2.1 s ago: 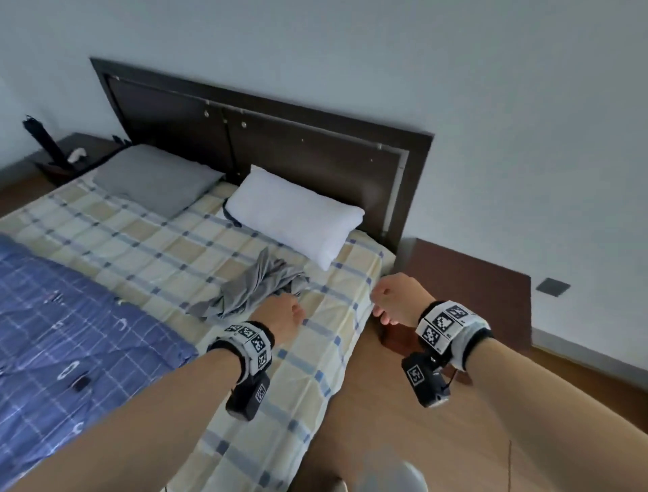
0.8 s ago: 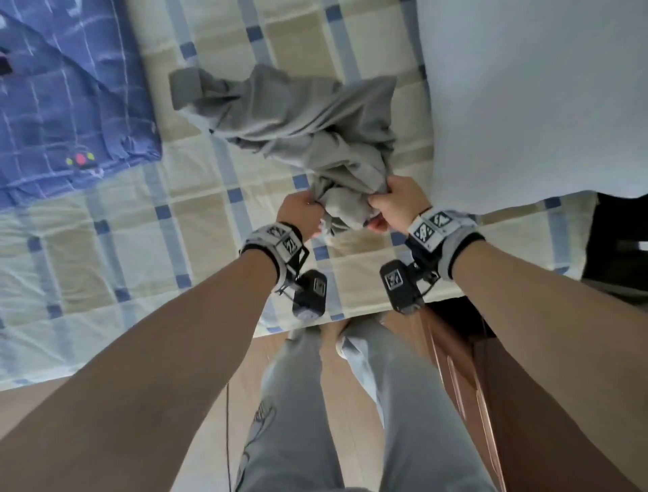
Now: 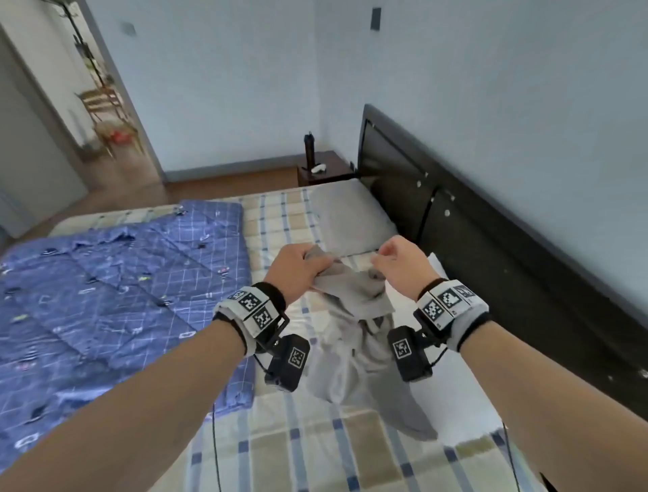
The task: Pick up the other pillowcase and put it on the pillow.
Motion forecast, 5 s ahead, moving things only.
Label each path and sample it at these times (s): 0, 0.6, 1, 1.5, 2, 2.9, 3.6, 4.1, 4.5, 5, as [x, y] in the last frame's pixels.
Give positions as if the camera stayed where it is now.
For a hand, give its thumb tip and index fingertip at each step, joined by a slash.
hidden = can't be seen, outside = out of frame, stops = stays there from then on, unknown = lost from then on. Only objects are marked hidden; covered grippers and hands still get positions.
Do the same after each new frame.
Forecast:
gray pillowcase: [359, 340] [360, 357] [361, 369] [341, 396] [356, 365] [327, 376] [352, 380] [362, 381] [359, 372] [339, 380]
left hand: [336, 258]/[319, 274] [331, 281]/[351, 279] [331, 294]/[354, 289] [317, 338]/[307, 353] [328, 364]/[315, 363] [374, 332]/[375, 310] [316, 296]/[322, 287] [353, 359]/[355, 354] [316, 325]/[321, 334] [280, 351]/[280, 365]
right hand: [372, 257]/[379, 258] [365, 305]/[356, 278] [371, 333]/[373, 322] [371, 336]/[372, 347] [380, 273]/[379, 282] [342, 325]/[335, 328] [363, 362]/[370, 370] [360, 300]/[359, 315] [369, 324]/[366, 306] [394, 304]/[378, 303]

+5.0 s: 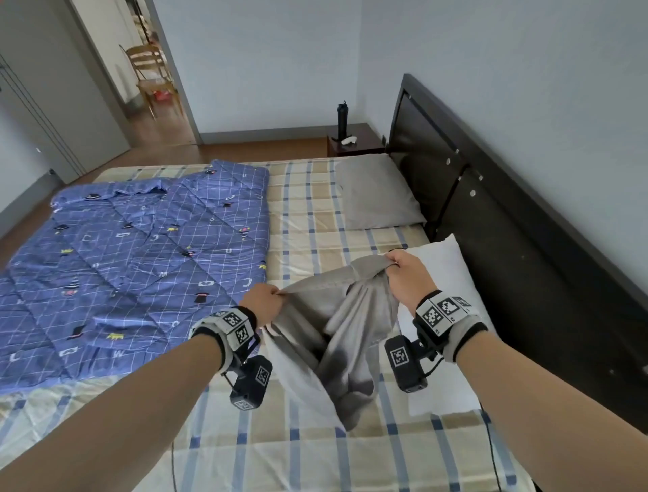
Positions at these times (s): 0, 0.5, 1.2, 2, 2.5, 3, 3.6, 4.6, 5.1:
gray pillowcase: [334, 335] [290, 331] [147, 355] [313, 324] [328, 322] [324, 327] [307, 342] [317, 350] [293, 342]
white pillow: [451, 325] [451, 325] [451, 325] [451, 325] [478, 255] [481, 259] [469, 368] [466, 372] [459, 360]
left hand: [281, 298]/[279, 309] [188, 288]/[189, 294] [40, 327]/[33, 337] [356, 324]/[352, 339] [359, 324]/[356, 340] [359, 330]/[354, 343] [363, 351]/[354, 359] [363, 365]/[349, 378] [343, 339]/[331, 348]
right hand: [392, 266]/[378, 264] [362, 292]/[366, 298] [205, 296]/[231, 307] [446, 330]/[464, 330] [447, 309]/[479, 310] [455, 312]/[454, 310] [472, 414]/[486, 419] [443, 395]/[454, 392] [445, 398]/[450, 398]

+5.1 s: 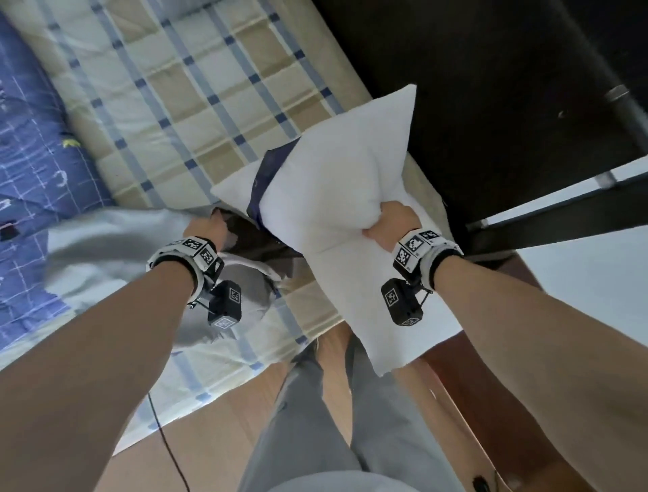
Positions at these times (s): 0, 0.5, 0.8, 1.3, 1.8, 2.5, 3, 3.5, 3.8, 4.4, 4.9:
gray pillowcase: [142, 254] [102, 267] [92, 280] [89, 278] [79, 277] [80, 282] [171, 372] [153, 276] [172, 265] [216, 215] [244, 203]
white pillow: [354, 228] [341, 287] [328, 288] [320, 313] [327, 291] [334, 285] [346, 284] [332, 356] [319, 336] [326, 313] [339, 299]
left hand: [216, 214]/[210, 230] [220, 221]/[225, 245] [200, 230]/[210, 254] [210, 240]/[206, 251] [206, 261]/[207, 266] [210, 212]/[210, 233] [219, 214]/[205, 238] [261, 267]/[246, 281] [273, 290]/[259, 288] [272, 246]/[280, 242] [309, 250]/[310, 240]
right hand: [366, 229]/[373, 224] [350, 266]/[350, 266] [331, 262]/[327, 263] [306, 299]/[307, 297] [310, 295]/[308, 294] [303, 280]/[303, 283] [287, 318]/[290, 320] [288, 308]/[287, 294] [272, 282]/[286, 269] [302, 252]/[311, 245] [333, 193]/[330, 187]

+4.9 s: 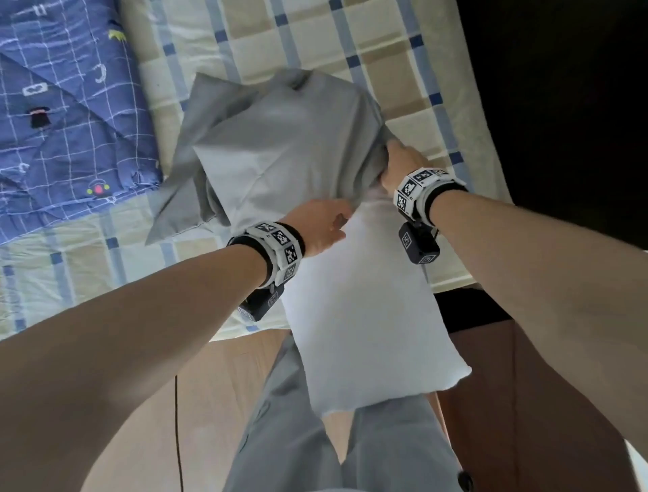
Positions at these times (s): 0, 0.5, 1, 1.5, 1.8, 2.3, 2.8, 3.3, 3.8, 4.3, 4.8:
gray pillowcase: [283, 152] [308, 152] [328, 129] [329, 136] [322, 131] [298, 138] [283, 151] [195, 139] [161, 190] [213, 174] [217, 170]
white pillow: [359, 294] [380, 310] [347, 288] [357, 281] [350, 289] [310, 271] [317, 271] [251, 316] [247, 331] [272, 326] [283, 317]
left hand: [342, 230]/[346, 218] [394, 226]/[407, 220] [375, 215]/[386, 204] [383, 221]/[385, 213] [377, 255]/[393, 235] [253, 208]/[250, 192] [236, 171]/[247, 170] [192, 267]/[198, 266] [205, 296]/[212, 286] [269, 284]/[306, 263] [285, 238]/[289, 240]
right hand: [389, 169]/[389, 160] [425, 184]/[427, 190] [430, 241]/[435, 239] [431, 253]/[433, 257] [410, 233]/[412, 233] [274, 248]/[309, 193] [305, 212]/[313, 206] [264, 198]/[268, 204] [269, 256]/[274, 268] [321, 230]/[325, 222] [347, 252]/[344, 256]

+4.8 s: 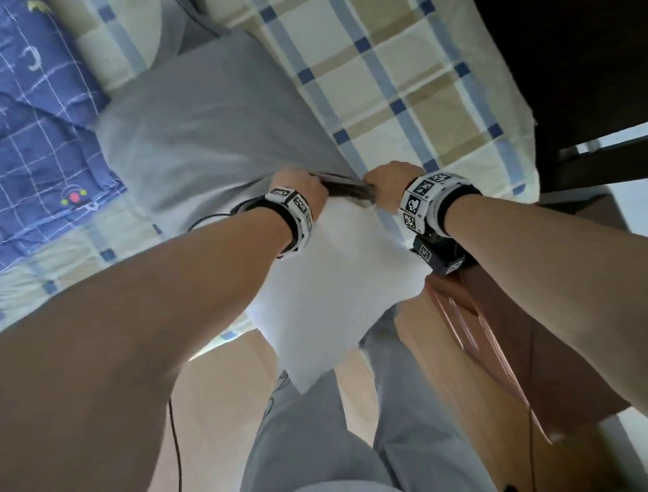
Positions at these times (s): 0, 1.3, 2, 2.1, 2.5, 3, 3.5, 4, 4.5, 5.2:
gray pillowcase: [218, 127] [231, 125] [192, 165] [200, 170] [220, 167] [236, 153] [259, 135] [251, 126] [228, 151] [254, 194]
white pillow: [329, 279] [296, 262] [291, 313] [300, 309] [338, 291] [347, 290] [341, 280] [310, 251] [306, 291] [291, 272]
left hand: [311, 192]/[313, 195] [225, 211]/[232, 202] [231, 324]/[243, 312] [233, 317]/[249, 304] [318, 292]/[328, 264] [349, 265]/[384, 237] [364, 227]/[361, 226] [314, 174]/[308, 174] [317, 246]/[320, 234] [225, 274]/[202, 248]
right hand: [380, 193]/[377, 198] [291, 244]/[320, 183] [276, 223]/[269, 231] [283, 244]/[291, 264] [378, 217]/[390, 204] [379, 200]/[379, 213] [419, 237]/[417, 244] [428, 259]/[420, 264] [351, 289]/[366, 307] [276, 311]/[294, 312]

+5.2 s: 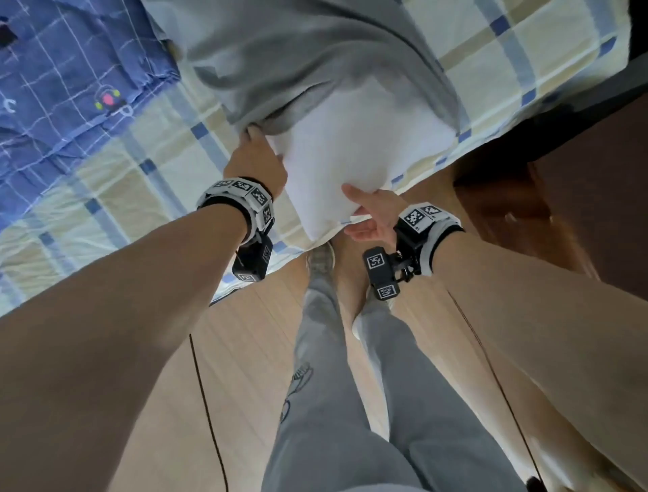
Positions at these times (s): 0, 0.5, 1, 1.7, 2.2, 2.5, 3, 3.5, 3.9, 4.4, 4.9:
gray pillowcase: [304, 56] [294, 23] outside hidden outside outside outside outside outside hidden hidden
white pillow: [349, 147] [342, 132] outside hidden hidden hidden hidden hidden hidden hidden hidden
left hand: [278, 154]/[250, 128] [238, 105]/[235, 93] [235, 137]/[240, 151] unknown
right hand: [337, 188]/[352, 203] [331, 169]/[340, 175] [279, 45]/[304, 56] unknown

